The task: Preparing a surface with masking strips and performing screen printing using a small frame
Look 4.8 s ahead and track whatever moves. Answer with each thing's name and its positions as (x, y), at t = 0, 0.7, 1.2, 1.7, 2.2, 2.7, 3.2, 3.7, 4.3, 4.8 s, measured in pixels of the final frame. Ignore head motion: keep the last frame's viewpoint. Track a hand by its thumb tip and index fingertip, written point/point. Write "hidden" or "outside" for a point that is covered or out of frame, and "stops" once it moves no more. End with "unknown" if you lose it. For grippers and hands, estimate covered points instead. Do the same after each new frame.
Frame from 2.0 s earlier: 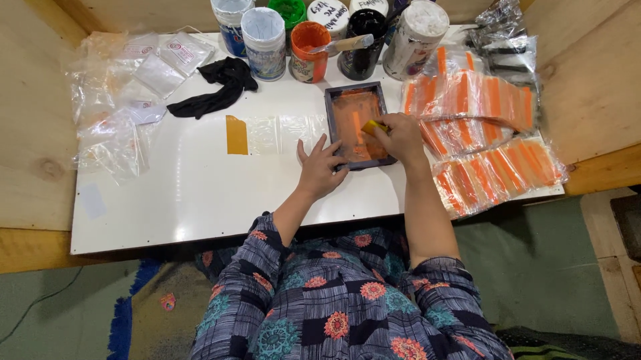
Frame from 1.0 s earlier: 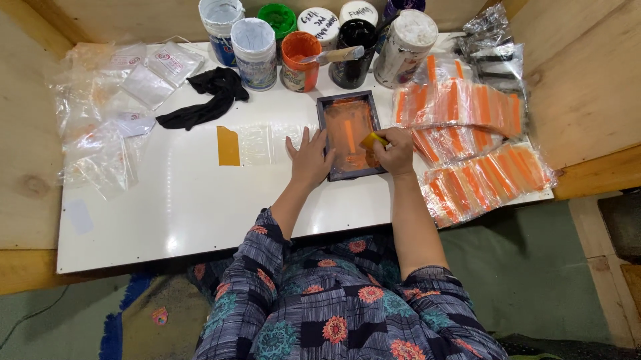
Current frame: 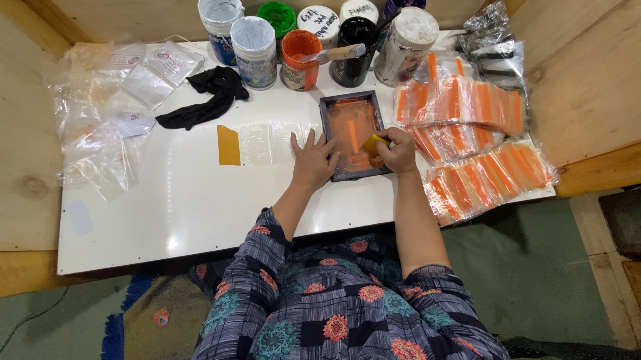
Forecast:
small yellow squeegee: (374, 145) (372, 139) (362, 154) (360, 156) (362, 163) (363, 127) (354, 128) (362, 142) (353, 125) (358, 161)
right hand: (377, 138)/(376, 135) (371, 138)/(372, 133) (367, 151)/(370, 151) (366, 155)/(367, 155) (369, 160)/(369, 160) (368, 128)/(368, 125) (361, 136)/(360, 135) (367, 151)/(359, 146) (357, 118)/(357, 123) (369, 160)/(364, 161)

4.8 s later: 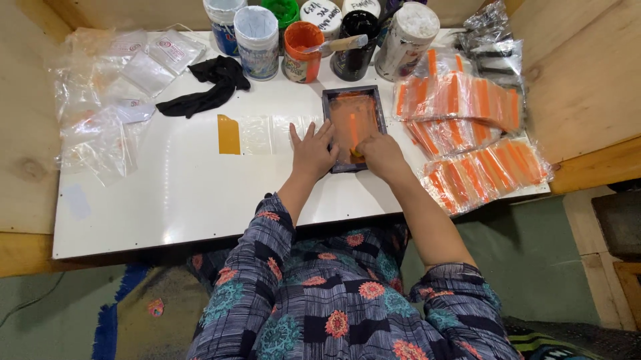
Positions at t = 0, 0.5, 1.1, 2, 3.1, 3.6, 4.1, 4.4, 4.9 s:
small yellow squeegee: (358, 154) (355, 105) (357, 143) (350, 105) (358, 154) (356, 156) (361, 111) (355, 108) (361, 150)
left hand: (336, 144)/(333, 127) (335, 143)/(332, 125) (336, 142)/(334, 125) (334, 141)/(331, 124) (335, 150)/(330, 111) (339, 158)/(330, 107) stops
right hand: (368, 154)/(363, 154) (363, 106)/(362, 105) (366, 142)/(363, 144) (355, 104)/(350, 102) (365, 156)/(360, 152) (364, 159)/(356, 154) (363, 115)/(356, 109) (358, 112)/(355, 109) (369, 152)/(366, 150)

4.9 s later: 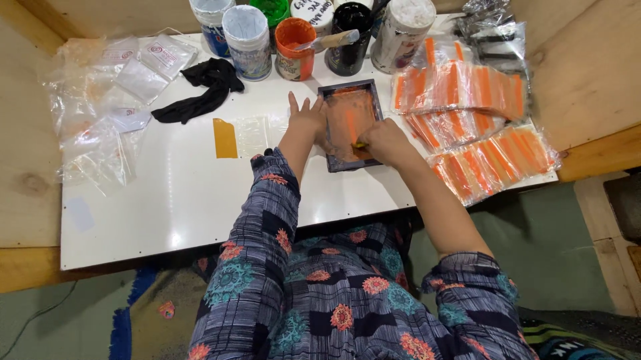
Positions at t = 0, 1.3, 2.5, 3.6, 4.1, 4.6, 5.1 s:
small yellow squeegee: (359, 146) (364, 129) (358, 115) (356, 105) (347, 111) (354, 150) (361, 99)
right hand: (367, 148)/(364, 145) (375, 128)/(374, 132) (362, 114)/(361, 110) (359, 107)/(362, 108) (353, 106)/(351, 110) (362, 148)/(362, 152) (364, 100)/(364, 98)

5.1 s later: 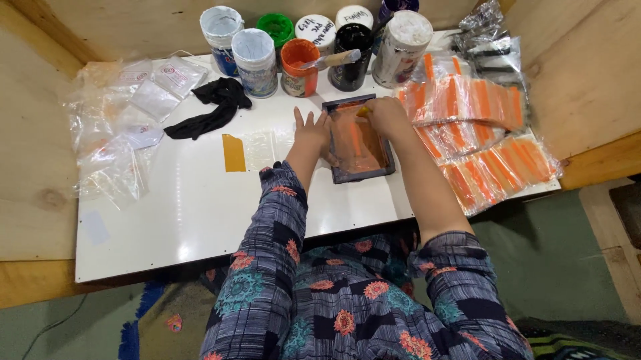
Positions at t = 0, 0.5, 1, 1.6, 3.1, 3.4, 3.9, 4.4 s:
small yellow squeegee: (364, 113) (362, 124) (368, 154) (358, 144) (349, 126) (354, 165) (359, 107) (351, 130)
left hand: (340, 168)/(328, 118) (339, 167)/(328, 118) (340, 167)/(328, 118) (339, 167)/(329, 118) (336, 167)/(327, 118) (332, 168)/(328, 119) (334, 166)/(327, 118) (326, 152)/(329, 115)
right hand: (367, 114)/(367, 112) (366, 126)/(369, 126) (369, 159)/(371, 160) (361, 142)/(353, 136) (351, 123)/(350, 127) (361, 162)/(356, 165) (360, 103)/(361, 106) (355, 125)/(354, 127)

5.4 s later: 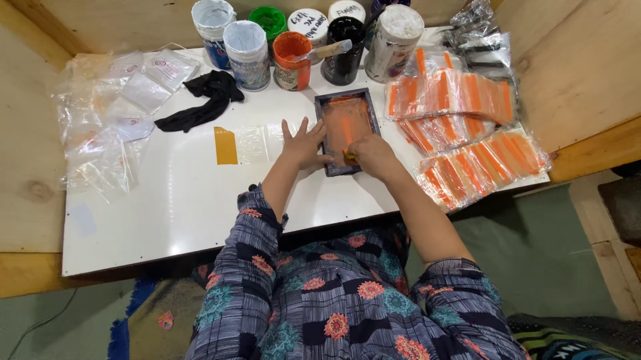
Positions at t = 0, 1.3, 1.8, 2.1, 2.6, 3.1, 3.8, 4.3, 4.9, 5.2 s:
small yellow squeegee: (351, 156) (352, 157) (344, 111) (342, 113) (349, 151) (356, 115) (358, 144) (363, 133) (342, 113) (343, 136)
right hand: (358, 157)/(350, 153) (359, 160)/(352, 155) (347, 111)/(343, 106) (346, 115)/(336, 111) (353, 154)/(345, 150) (358, 117)/(354, 114) (362, 145)/(359, 143) (365, 136)/(362, 128) (343, 113)/(339, 112) (349, 142)/(343, 137)

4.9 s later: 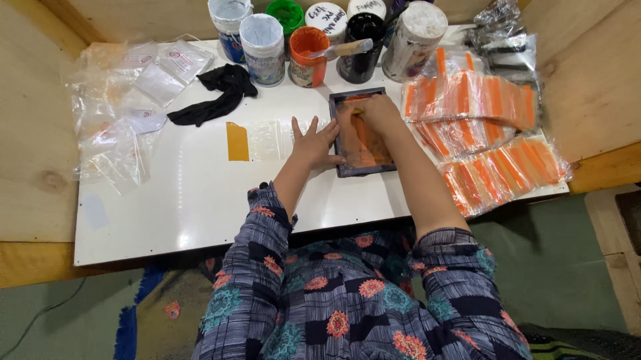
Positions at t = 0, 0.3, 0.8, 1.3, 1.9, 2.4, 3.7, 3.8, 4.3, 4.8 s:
small yellow squeegee: (359, 112) (359, 136) (366, 149) (350, 110) (355, 154) (357, 102) (366, 107) (365, 111) (372, 155) (366, 100)
right hand: (360, 113)/(356, 111) (365, 143)/(359, 138) (369, 153)/(364, 149) (349, 110)/(347, 109) (359, 160)/(351, 154) (362, 105)/(357, 103) (369, 109)/(365, 104) (371, 113)/(364, 107) (380, 157)/(377, 153) (371, 101)/(366, 100)

